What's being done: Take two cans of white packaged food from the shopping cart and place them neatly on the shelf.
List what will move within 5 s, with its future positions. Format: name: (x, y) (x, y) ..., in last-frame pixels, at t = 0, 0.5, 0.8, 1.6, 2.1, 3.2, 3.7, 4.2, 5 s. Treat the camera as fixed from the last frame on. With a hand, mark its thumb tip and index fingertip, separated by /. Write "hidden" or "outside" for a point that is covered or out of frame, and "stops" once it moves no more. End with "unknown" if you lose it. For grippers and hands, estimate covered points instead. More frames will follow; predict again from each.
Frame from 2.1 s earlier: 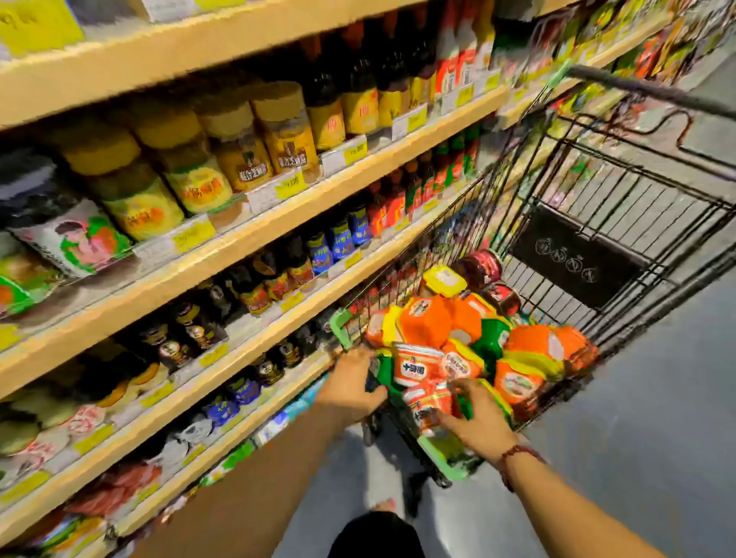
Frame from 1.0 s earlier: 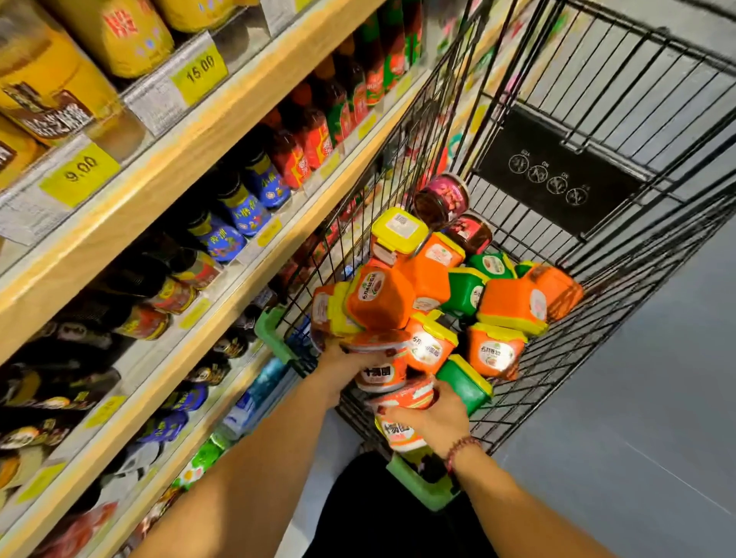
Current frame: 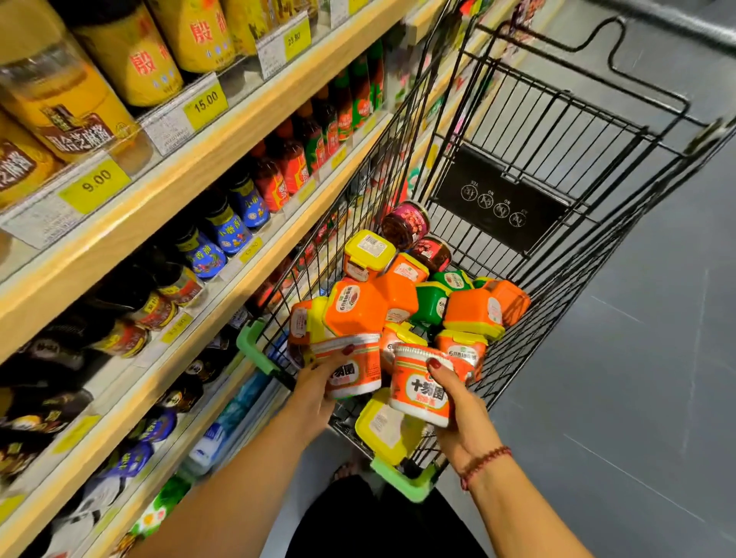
white and orange round tub: (423, 383) (419, 366) (405, 381) outside hidden hidden hidden hidden hidden
white and orange round tub: (348, 366) (343, 386) (346, 477) outside hidden hidden hidden hidden hidden
left hand: (350, 354)/(351, 341) (336, 382)/(334, 349) (340, 467)/(327, 411) outside unknown
right hand: (426, 372)/(420, 364) (424, 353)/(407, 351) (408, 369)/(389, 370) outside unknown

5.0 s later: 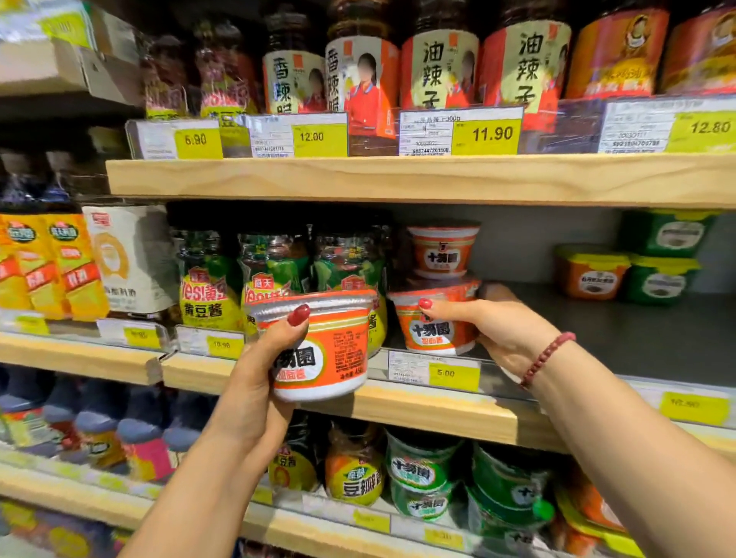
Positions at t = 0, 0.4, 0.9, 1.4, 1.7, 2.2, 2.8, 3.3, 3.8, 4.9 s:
white and orange round tub: (435, 316) (435, 321) (439, 322) (456, 331) (456, 331) (456, 331) (456, 331) (456, 331) (456, 331) hidden
white and orange round tub: (314, 344) (313, 343) (339, 331) (379, 310) (434, 298) (472, 260) (452, 267) (448, 267) (451, 266) hidden
left hand: (310, 343)/(331, 310) (309, 334)/(333, 309) (341, 324)/(360, 306) (393, 300)/(390, 280) (448, 281)/(434, 259) (434, 271)/(432, 252) (421, 293)/(413, 256) (423, 295)/(406, 249) (515, 338)/(516, 307) unknown
right hand: (421, 311)/(427, 290) (434, 337)/(434, 312) (437, 344)/(443, 287) (466, 322)/(457, 261) (436, 343)/(427, 290) (460, 279)/(467, 245) (443, 294)/(455, 261) (447, 294)/(446, 261) (545, 351)/(556, 305) unknown

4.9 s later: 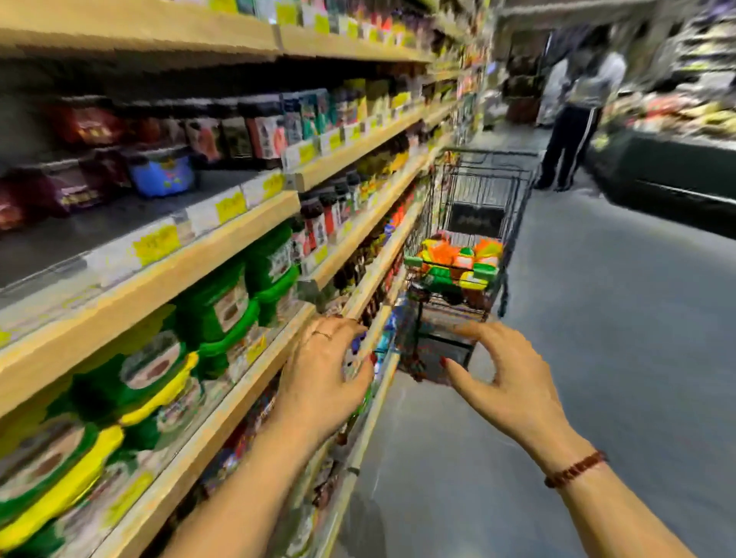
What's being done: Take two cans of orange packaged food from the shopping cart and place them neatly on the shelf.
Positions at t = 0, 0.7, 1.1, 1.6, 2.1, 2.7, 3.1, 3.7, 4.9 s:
left hand: (367, 357)/(364, 338) (419, 255)/(419, 245) (437, 236)/(436, 228) (445, 227)/(441, 223) (433, 230)/(429, 230) (434, 246)/(424, 247) (437, 247)/(430, 249) (443, 228)/(440, 236) (439, 240)/(434, 250)
right hand: (446, 362)/(452, 340) (460, 269)/(470, 258) (479, 242)/(485, 236) (479, 229)/(480, 224) (455, 223)/(455, 227) (439, 245)/(436, 242) (441, 248)/(436, 245) (446, 235)/(443, 231) (457, 260)/(454, 261)

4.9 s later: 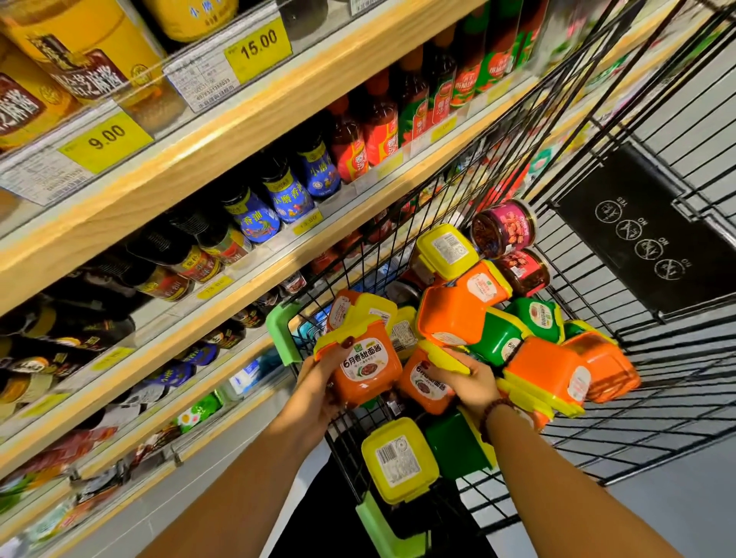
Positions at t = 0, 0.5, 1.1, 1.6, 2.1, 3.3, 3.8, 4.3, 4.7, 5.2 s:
orange square tub with yellow lid: (360, 360) (321, 363) (250, 423) outside outside hidden hidden hidden hidden hidden
orange square tub with yellow lid: (431, 377) (432, 385) (370, 476) outside outside hidden hidden hidden hidden hidden
left hand: (349, 350)/(350, 343) (306, 363)/(316, 336) (202, 443)/(261, 386) outside outside unknown
right hand: (422, 372)/(432, 352) (418, 382)/(444, 345) (351, 475)/(378, 389) outside/(288, 522) outside unknown

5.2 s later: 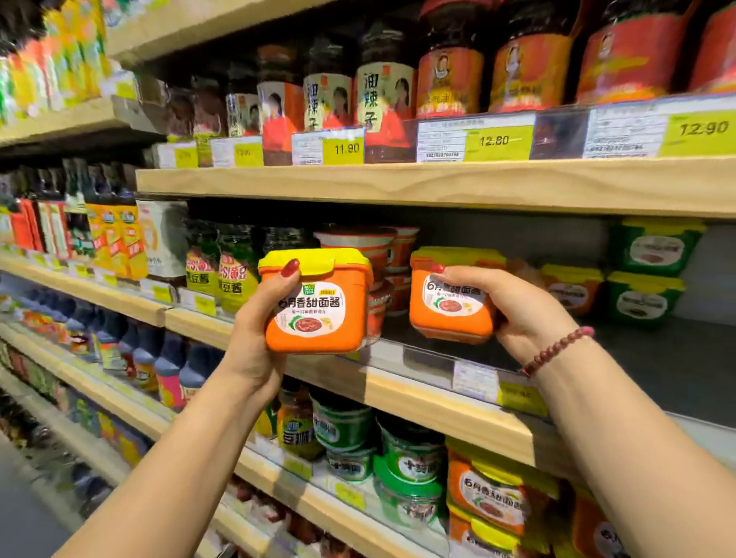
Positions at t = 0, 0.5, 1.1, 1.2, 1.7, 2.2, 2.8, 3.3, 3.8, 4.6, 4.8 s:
orange square tub with yellow lid: (316, 300) (267, 285) (265, 270) (284, 268) (391, 262) (422, 258) (418, 253) (418, 253) (418, 253) hidden hidden
orange square tub with yellow lid: (455, 293) (409, 315) (378, 318) (378, 318) (378, 318) (378, 318) (401, 326) (414, 318) (420, 318) hidden hidden
left hand: (302, 287)/(321, 278) (266, 268)/(285, 278) (245, 264)/(289, 257) (267, 256)/(311, 247) (375, 245)/(390, 244) (401, 245)/(380, 276) (401, 311)/(398, 266) (399, 301)/(398, 270) (431, 314)/(438, 295) unknown
right hand: (430, 279)/(436, 281) (407, 315)/(433, 283) (409, 291)/(437, 257) (387, 295)/(406, 256) (409, 295)/(439, 253) (432, 278)/(462, 244) (422, 315)/(468, 267) (435, 307)/(461, 279) (499, 352)/(527, 323) unknown

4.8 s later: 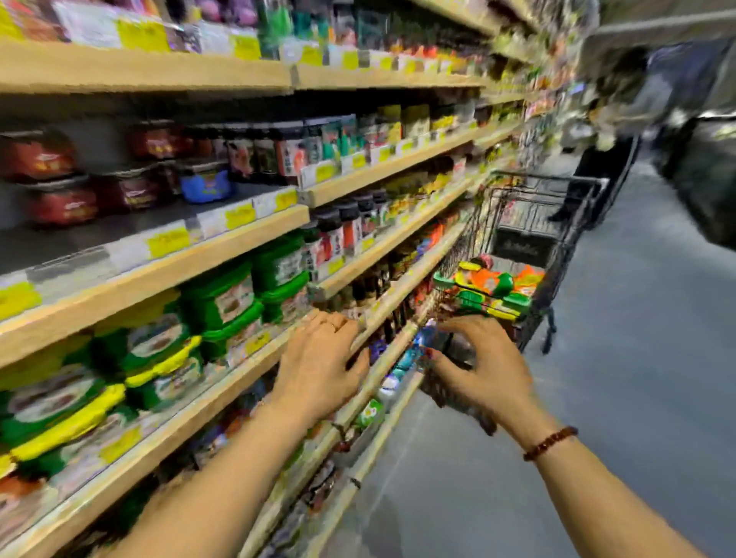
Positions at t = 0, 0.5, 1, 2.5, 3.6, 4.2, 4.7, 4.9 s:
left hand: (366, 352)/(355, 343) (445, 313)/(442, 304) (461, 258)/(459, 255) (475, 260)/(470, 261) (484, 258)/(485, 265) (496, 248)/(490, 258) (489, 251)/(486, 261) (486, 255)/(486, 261)
right hand: (429, 351)/(434, 336) (502, 318)/(507, 305) (502, 266)/(508, 258) (489, 261)/(492, 265) (487, 264)/(494, 262) (503, 247)/(505, 242) (518, 276)/(537, 276) (517, 280)/(538, 277)

